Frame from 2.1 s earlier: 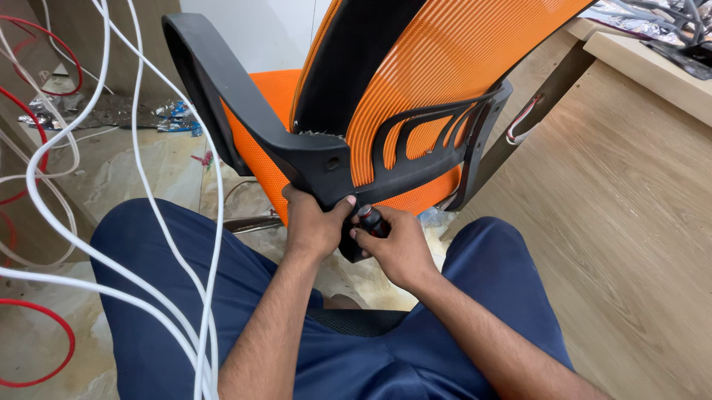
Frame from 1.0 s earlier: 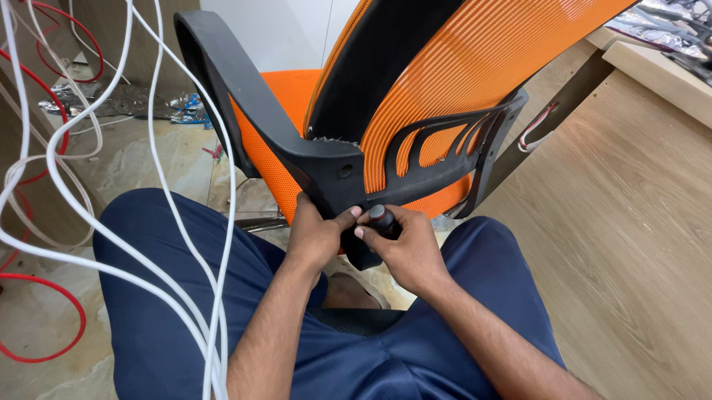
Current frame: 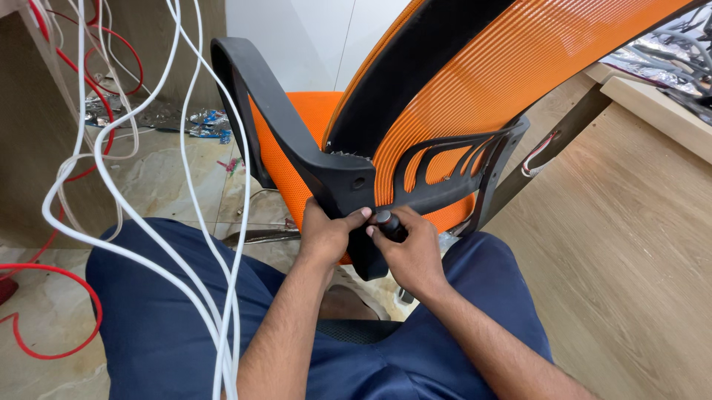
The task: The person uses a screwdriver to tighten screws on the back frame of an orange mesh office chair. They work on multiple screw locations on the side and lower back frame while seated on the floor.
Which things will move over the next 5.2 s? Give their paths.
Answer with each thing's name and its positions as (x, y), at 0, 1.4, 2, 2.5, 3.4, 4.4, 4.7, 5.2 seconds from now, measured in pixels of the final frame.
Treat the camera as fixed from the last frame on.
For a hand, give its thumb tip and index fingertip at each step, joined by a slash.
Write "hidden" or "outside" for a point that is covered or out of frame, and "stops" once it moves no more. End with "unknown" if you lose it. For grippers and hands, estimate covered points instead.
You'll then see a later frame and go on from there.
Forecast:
black and red screwdriver: (390, 228) (395, 221) (389, 219) (399, 224) (415, 246) (441, 256) (441, 255) (435, 255)
left hand: (366, 211)/(350, 196) (366, 212)/(345, 194) (364, 212)/(336, 197) (359, 207)/(343, 193) (371, 215)/(323, 190) stops
right hand: (369, 228)/(375, 224) (370, 223)/(374, 223) (371, 221)/(375, 217) (376, 220)/(384, 222) (406, 210)/(398, 218) (472, 263)/(473, 256) (470, 266)/(471, 258) (461, 265)/(460, 257)

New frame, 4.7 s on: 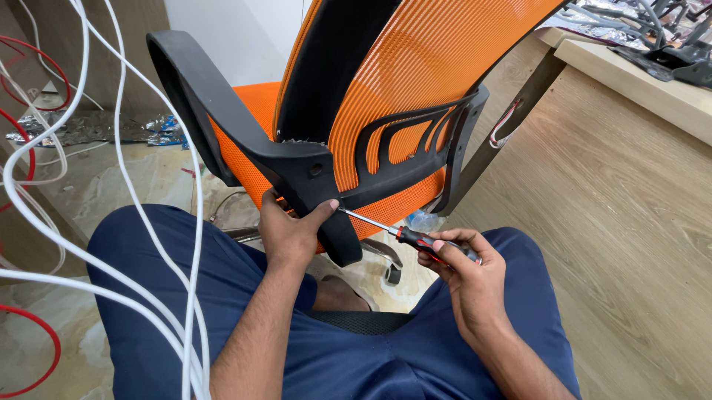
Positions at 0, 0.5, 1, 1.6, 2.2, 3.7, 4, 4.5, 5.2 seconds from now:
black and red screwdriver: (411, 237) (405, 237) (401, 244) (400, 242) (401, 244) (394, 249) (393, 250) (396, 247) (397, 243)
right hand: (440, 244)/(441, 236) (431, 244)/(430, 236) (419, 273)/(407, 252) (416, 265)/(410, 249) (417, 270)/(411, 252) (412, 277)/(402, 258) (412, 279)/(400, 260) (413, 272)/(406, 251) (415, 267)/(411, 243)

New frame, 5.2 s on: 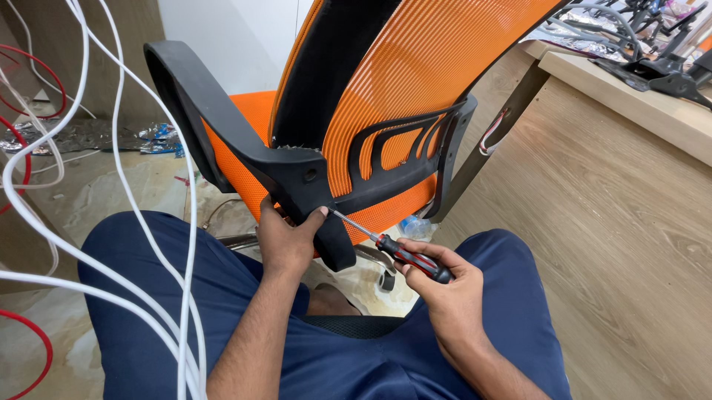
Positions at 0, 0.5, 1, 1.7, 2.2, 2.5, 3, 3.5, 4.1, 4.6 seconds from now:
right hand: (409, 270)/(405, 247) (410, 270)/(405, 248) (405, 276)/(399, 255) (405, 280)/(390, 262) (405, 284)/(393, 264) (406, 283)/(394, 263) (399, 275)/(392, 257) (400, 282)/(390, 262) (402, 282)/(391, 263) (391, 284)/(394, 256)

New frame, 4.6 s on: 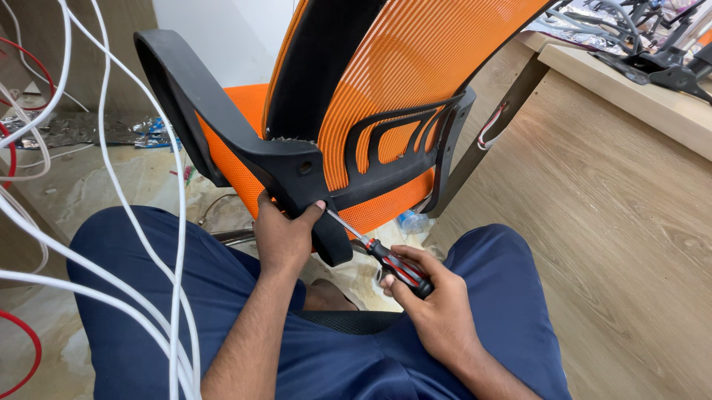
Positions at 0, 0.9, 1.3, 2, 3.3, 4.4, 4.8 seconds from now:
right hand: (389, 280)/(392, 251) (392, 278)/(395, 251) (410, 261)/(397, 264) (407, 249)/(395, 260) (393, 278)/(396, 251) (384, 272)/(389, 245) (404, 252)/(392, 269)

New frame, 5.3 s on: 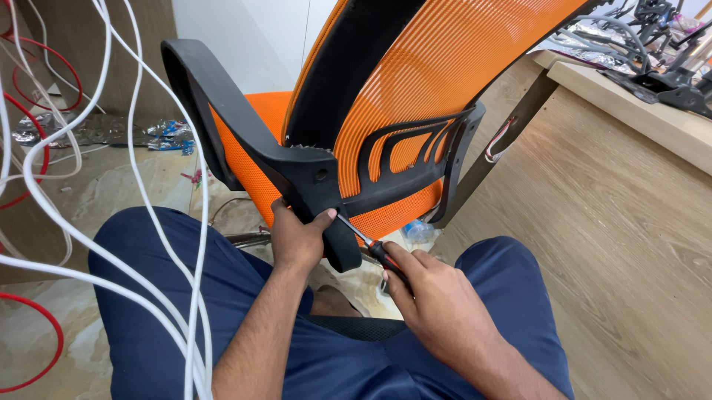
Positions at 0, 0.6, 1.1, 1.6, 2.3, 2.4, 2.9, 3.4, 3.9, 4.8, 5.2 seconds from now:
black and red screwdriver: (379, 252) (386, 252) (387, 254) (384, 251) (389, 250) (387, 247) (393, 247) (394, 249) (388, 254) stops
left hand: (331, 211)/(292, 198) (333, 210)/(295, 197) (332, 210)/(293, 198) (333, 210)/(294, 199) (333, 211)/(296, 198) (333, 211)/(294, 198) (333, 210)/(295, 197) (323, 193)/(243, 134) (326, 175)/(287, 113) stops
right hand: (390, 279)/(389, 249) (395, 277)/(408, 240) (408, 258)/(391, 257) (398, 284)/(401, 247) (402, 277)/(404, 254) (399, 273)/(404, 243) (416, 257)/(399, 252) (415, 274)/(407, 247) (399, 280)/(402, 255) (402, 276)/(401, 241) (392, 271)/(390, 252)

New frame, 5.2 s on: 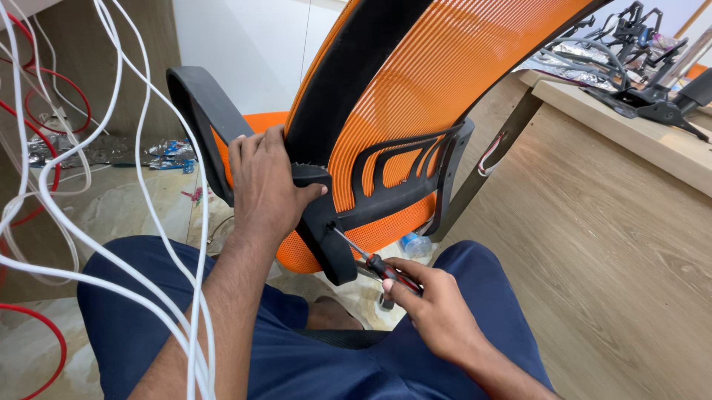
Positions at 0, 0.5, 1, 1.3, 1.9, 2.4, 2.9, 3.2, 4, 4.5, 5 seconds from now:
left hand: (320, 192)/(284, 137) (318, 192)/(279, 137) (318, 193)/(278, 135) (319, 194)/(279, 135) (318, 193)/(272, 127) (328, 229)/(292, 208) (328, 229)/(308, 214) (327, 231)/(302, 215) (325, 228)/(312, 217) stops
right hand: (384, 283)/(382, 264) (380, 294)/(384, 265) (395, 268)/(374, 281) (392, 285)/(395, 259) (399, 270)/(386, 283) (389, 291)/(386, 259) (395, 274)/(383, 272) (387, 296)/(388, 260) (375, 285)/(380, 281) (402, 267)/(369, 275) (387, 286)/(391, 285)

